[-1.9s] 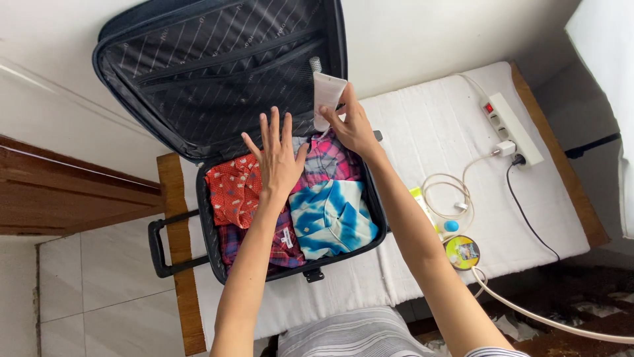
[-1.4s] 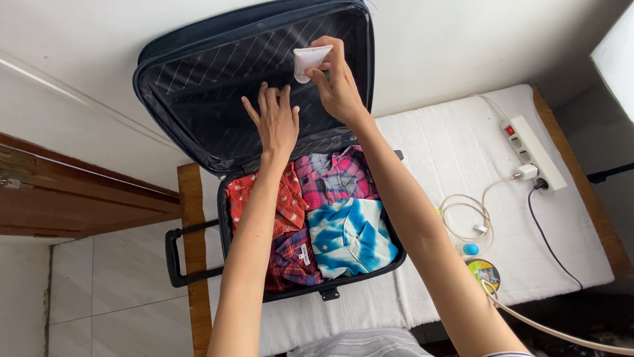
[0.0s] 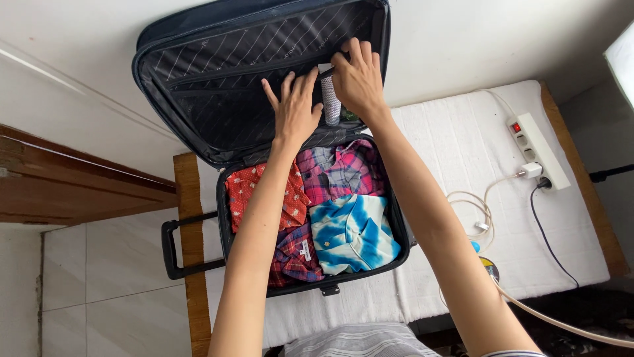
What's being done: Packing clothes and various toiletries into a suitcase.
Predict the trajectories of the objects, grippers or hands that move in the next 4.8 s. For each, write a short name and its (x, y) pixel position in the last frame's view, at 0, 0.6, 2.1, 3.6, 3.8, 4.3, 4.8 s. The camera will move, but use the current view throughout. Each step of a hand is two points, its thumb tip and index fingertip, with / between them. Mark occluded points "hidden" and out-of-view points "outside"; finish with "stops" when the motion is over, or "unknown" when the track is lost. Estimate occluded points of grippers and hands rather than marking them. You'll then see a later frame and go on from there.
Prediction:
lime green and white tube: (439, 232) (439, 232) (439, 232) (439, 232) (439, 232) (437, 242) (430, 249)
left hand: (320, 106)/(314, 67) (326, 95)/(323, 60) (324, 71)/(324, 68) (380, 237)/(377, 212) (391, 243)/(390, 217) (402, 267)/(406, 239) (389, 269)/(389, 239)
right hand: (338, 72)/(336, 64) (355, 111)/(357, 91) (357, 125)/(363, 101) (429, 214)/(430, 201) (439, 227)/(445, 216) (428, 264)/(438, 249) (420, 266)/(434, 255)

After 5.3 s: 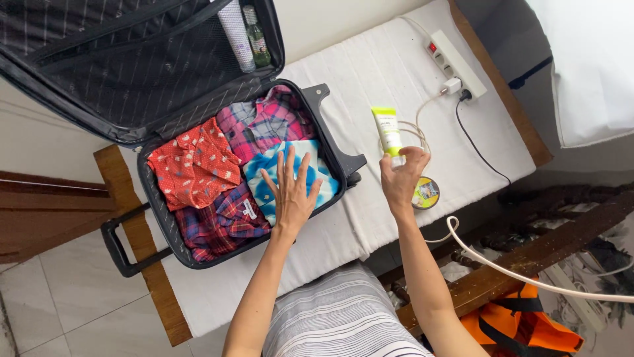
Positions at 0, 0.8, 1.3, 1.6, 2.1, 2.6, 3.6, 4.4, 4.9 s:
lime green and white tube: (388, 132) (278, 73) outside outside outside outside (224, 44) (223, 51) (223, 51)
left hand: (320, 180)/(307, 153) (265, 139)/(244, 109) (216, 69)/(188, 32) (208, 53)/(181, 22) (199, 45)/(192, 39) (197, 38)/(192, 29) (215, 48)/(199, 10) (256, 108)/(245, 78) (295, 168)/(286, 144)
right hand: (386, 156)/(401, 150) (265, 96)/(285, 69) (201, 7)/outside outside outside (203, 14)/outside (227, 15)/(207, 6) (285, 96)/(275, 85) (332, 141)/(333, 144)

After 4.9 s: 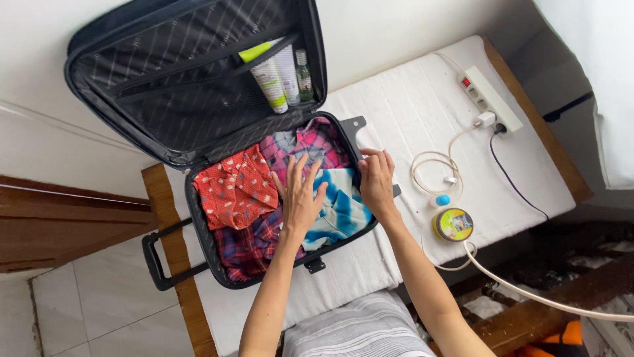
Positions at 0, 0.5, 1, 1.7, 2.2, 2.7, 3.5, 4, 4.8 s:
small bottle with blue cap: (440, 200) (440, 200) (435, 194) (423, 186) (349, 164) (269, 114) (233, 63) (250, 92) (255, 117)
left hand: (325, 184)/(318, 161) (365, 218)/(360, 190) (388, 234)/(389, 206) (371, 225)/(368, 197) (330, 200)/(318, 172) (271, 158)/(250, 129) (250, 104)/(222, 67) (249, 102)/(229, 67) (269, 126)/(253, 91)
right hand: (361, 161)/(362, 163) (387, 200)/(391, 189) (421, 205)/(429, 191) (417, 191)/(424, 174) (344, 171)/(352, 153) (269, 123)/(269, 99) (235, 64)/(230, 43) (250, 81)/(239, 72) (299, 124)/(292, 107)

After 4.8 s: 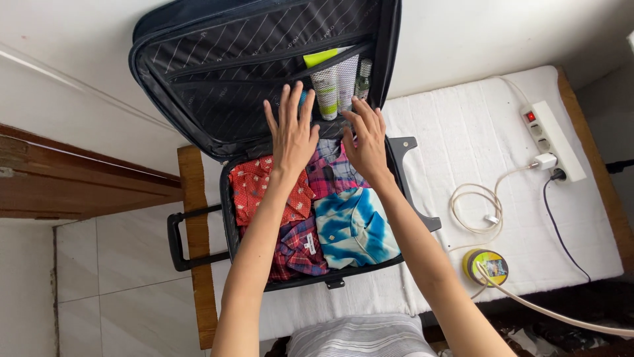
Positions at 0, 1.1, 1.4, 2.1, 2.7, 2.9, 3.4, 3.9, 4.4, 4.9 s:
round yellow jar: (485, 267) (485, 267) (485, 267) (472, 279) (464, 279) (457, 275) (398, 224) (332, 153) (296, 104) (283, 88)
left hand: (316, 127)/(310, 90) (401, 270)/(405, 242) (421, 291)/(429, 265) (423, 311)/(434, 287) (404, 297)/(411, 273) (389, 285)/(390, 261) (349, 258)/(343, 230) (305, 195)/(295, 168) (278, 143)/(260, 107) (278, 140)/(255, 107)
right hand: (348, 129)/(345, 112) (433, 253)/(433, 251) (447, 264)/(449, 262) (451, 289)/(471, 257) (439, 293)/(467, 256) (431, 291)/(464, 251) (381, 248)/(422, 203) (314, 178)/(351, 131) (268, 131)/(315, 82) (263, 116)/(301, 75)

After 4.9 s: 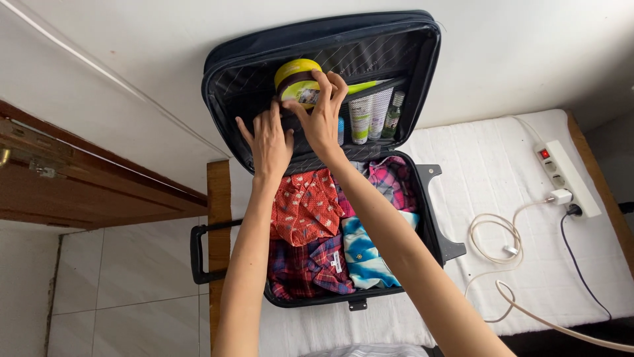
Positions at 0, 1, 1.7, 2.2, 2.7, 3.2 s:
round yellow jar: (299, 84) (311, 136) (316, 137) (321, 137) (314, 139) (314, 139)
left hand: (290, 133)/(273, 99) (294, 140)/(289, 115) (306, 133)/(295, 123) (314, 138)/(298, 122) (315, 138)/(303, 107) (332, 202)/(328, 171)
right hand: (281, 105)/(318, 70) (330, 115)/(322, 103) (353, 152)/(353, 139) (346, 161)/(345, 142) (352, 164)/(356, 143) (356, 201)/(361, 181)

